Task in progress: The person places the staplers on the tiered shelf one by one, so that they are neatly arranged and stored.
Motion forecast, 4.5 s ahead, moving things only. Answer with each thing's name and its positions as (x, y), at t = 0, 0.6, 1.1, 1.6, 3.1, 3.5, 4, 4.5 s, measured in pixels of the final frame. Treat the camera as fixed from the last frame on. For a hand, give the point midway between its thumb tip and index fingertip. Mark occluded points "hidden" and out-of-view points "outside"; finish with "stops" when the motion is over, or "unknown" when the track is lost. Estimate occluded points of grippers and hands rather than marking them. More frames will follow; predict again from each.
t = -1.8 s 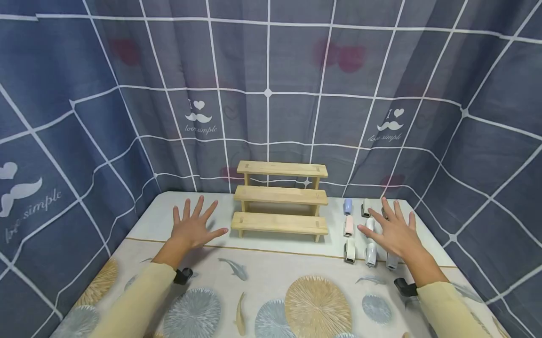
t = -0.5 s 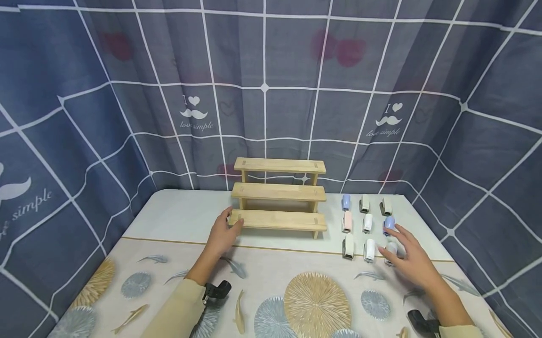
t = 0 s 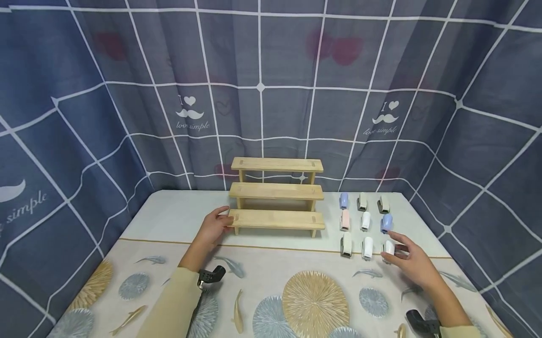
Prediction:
white mini stapler: (389, 251) (388, 250) (387, 250) (387, 250) (366, 235) (352, 233) (331, 224) (309, 212)
right hand: (386, 245) (388, 250) (386, 251) (386, 251) (366, 236) (351, 233) (329, 223) (308, 212)

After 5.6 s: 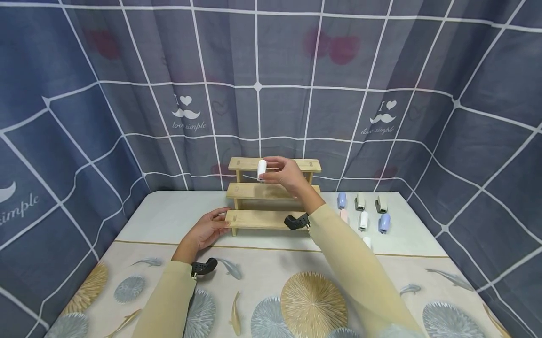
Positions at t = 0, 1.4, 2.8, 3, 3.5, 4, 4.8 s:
white mini stapler: (262, 170) (251, 158) stops
right hand: (259, 169) (248, 157) (267, 170) (276, 178) (302, 198) (330, 214) (361, 236)

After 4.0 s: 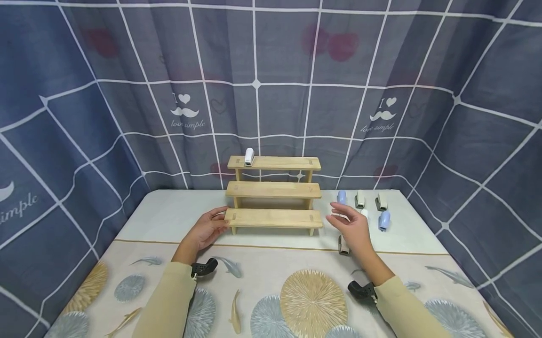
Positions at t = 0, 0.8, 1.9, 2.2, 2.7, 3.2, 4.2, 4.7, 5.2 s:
white mini stapler: (365, 244) (365, 244) (365, 246) (365, 246) (363, 246) (363, 245) (357, 236) (351, 230) (334, 225)
right hand: (329, 212) (361, 234) (365, 244) (363, 245) (360, 245) (361, 245) (356, 237) (349, 230) (332, 224)

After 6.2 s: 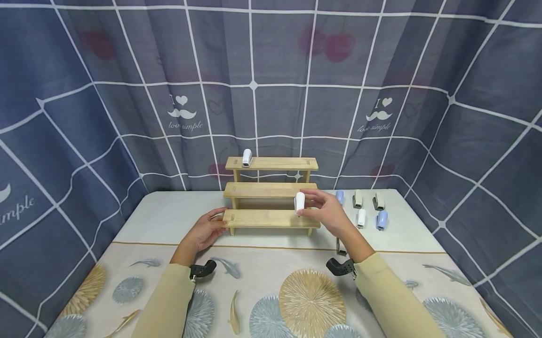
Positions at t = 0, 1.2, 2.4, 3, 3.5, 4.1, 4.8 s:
white mini stapler: (300, 203) (275, 167) (270, 157) stops
right hand: (298, 202) (272, 165) (267, 155) (267, 155) (270, 154) (281, 170) (298, 197)

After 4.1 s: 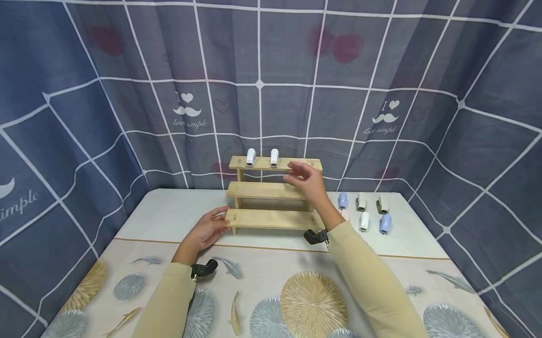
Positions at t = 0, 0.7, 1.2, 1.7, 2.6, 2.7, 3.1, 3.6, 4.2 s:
right hand: (285, 170) (302, 198) (323, 220) (341, 232) (346, 244) (345, 243) (344, 242) (343, 243) (340, 244)

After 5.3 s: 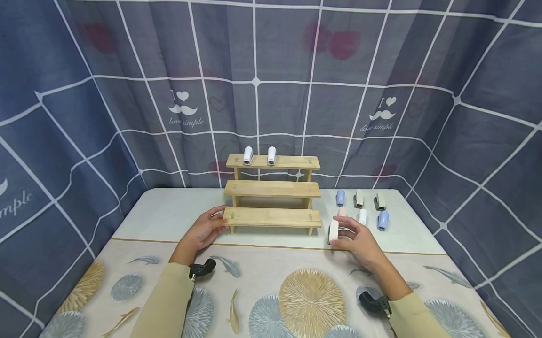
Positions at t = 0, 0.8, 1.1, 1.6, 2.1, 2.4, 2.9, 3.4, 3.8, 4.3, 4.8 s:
cream mini stapler: (333, 232) (323, 220) (318, 213) (311, 200) (305, 188) (302, 178) (301, 166) (299, 156) stops
right hand: (332, 232) (321, 219) (316, 212) (309, 200) (303, 186) (301, 177) (299, 164) (297, 156) stops

